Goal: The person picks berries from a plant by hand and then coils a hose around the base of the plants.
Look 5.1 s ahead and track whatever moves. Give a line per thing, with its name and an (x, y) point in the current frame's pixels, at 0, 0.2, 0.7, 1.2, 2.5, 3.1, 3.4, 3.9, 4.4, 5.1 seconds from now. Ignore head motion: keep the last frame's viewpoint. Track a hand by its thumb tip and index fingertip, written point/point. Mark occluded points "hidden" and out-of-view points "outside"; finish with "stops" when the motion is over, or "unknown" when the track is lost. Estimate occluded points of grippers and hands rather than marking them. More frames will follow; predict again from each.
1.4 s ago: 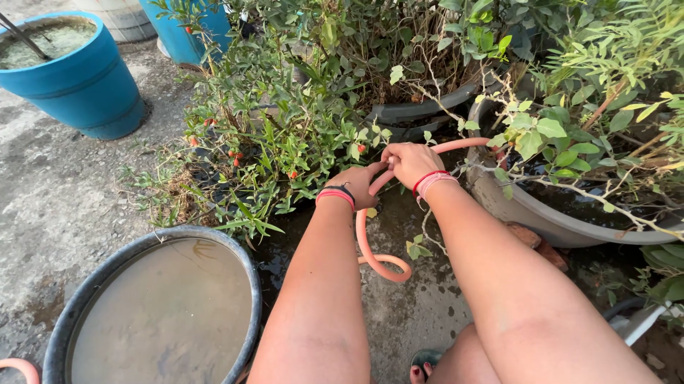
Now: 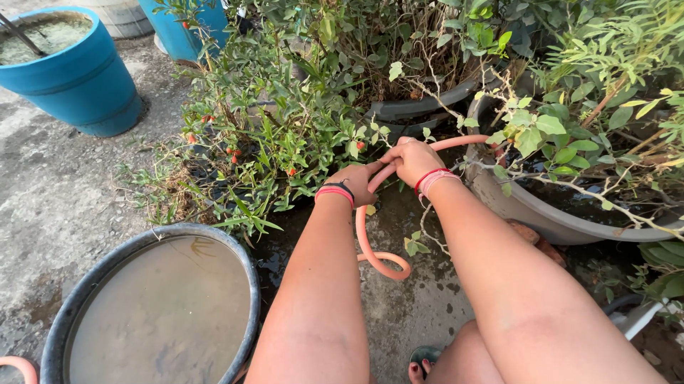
left hand: (371, 202)/(382, 167) (372, 203)/(384, 160) (371, 204)/(386, 164) (370, 206)/(387, 169) (371, 205)/(384, 169) (372, 205)/(382, 174) (373, 205)/(379, 174) (373, 202)/(378, 163) (374, 201)/(377, 160) (376, 198)/(368, 158)
right hand: (396, 161)/(385, 160) (392, 158)/(387, 147) (390, 160)/(386, 160) (392, 162)/(386, 164) (389, 163)/(384, 161) (385, 154)/(389, 159) (383, 154)/(392, 156) (388, 161)/(382, 156) (390, 158)/(383, 156) (387, 164)/(382, 161)

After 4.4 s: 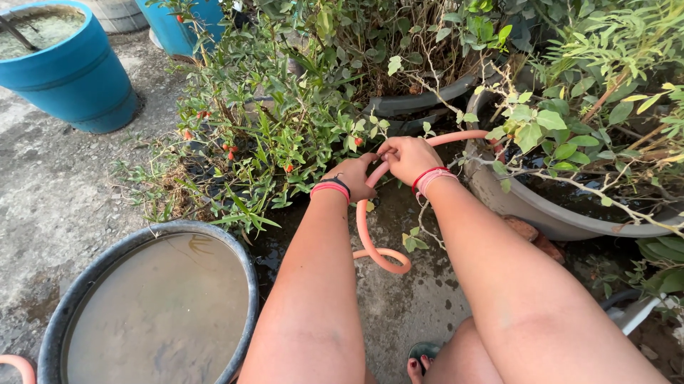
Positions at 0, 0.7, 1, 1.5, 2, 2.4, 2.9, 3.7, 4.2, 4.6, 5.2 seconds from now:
orange garden hose: (376, 175) (374, 176) (375, 176) (376, 176) (375, 179) (375, 179) (375, 180) (376, 189) (378, 182) stops
left hand: (373, 198)/(376, 156) (375, 195)/(366, 155) (375, 195)/(369, 159) (377, 197)/(369, 160) (377, 198)/(369, 169) (378, 199)/(367, 167) (378, 198)/(368, 167) (384, 178)/(366, 160) (376, 152)/(371, 163) (376, 157)/(377, 164) (372, 154)/(375, 158)
right hand: (389, 155)/(382, 153) (386, 160)/(381, 157) (384, 162)/(381, 161) (384, 163)/(381, 161) (382, 168)/(379, 165) (381, 167)/(379, 166) (382, 167)/(379, 165) (384, 161)/(384, 158) stops

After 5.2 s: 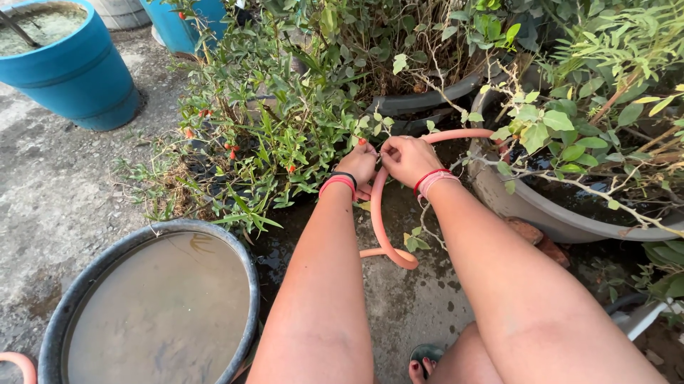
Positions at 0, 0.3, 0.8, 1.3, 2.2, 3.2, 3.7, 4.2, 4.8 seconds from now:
left hand: (373, 152)/(376, 156) (358, 150)/(356, 140) (376, 155)/(375, 154) (377, 153)/(378, 158) (375, 156)/(377, 157) stops

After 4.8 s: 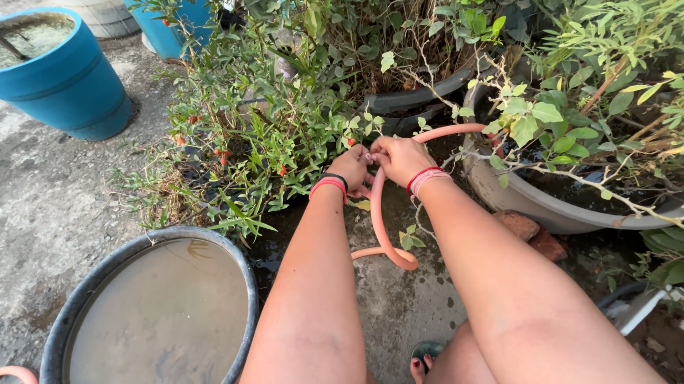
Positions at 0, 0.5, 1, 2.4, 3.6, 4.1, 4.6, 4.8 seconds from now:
left hand: (366, 156)/(371, 161) (367, 158)/(370, 162) (368, 158)/(372, 162) (367, 158)/(372, 163) (374, 176)/(375, 164) (371, 168)/(374, 160) (374, 159)/(372, 162) (376, 157)/(372, 163)
right hand: (377, 157)/(375, 152) (378, 158)/(376, 153) (378, 157)/(377, 153) (382, 164)/(380, 160) stops

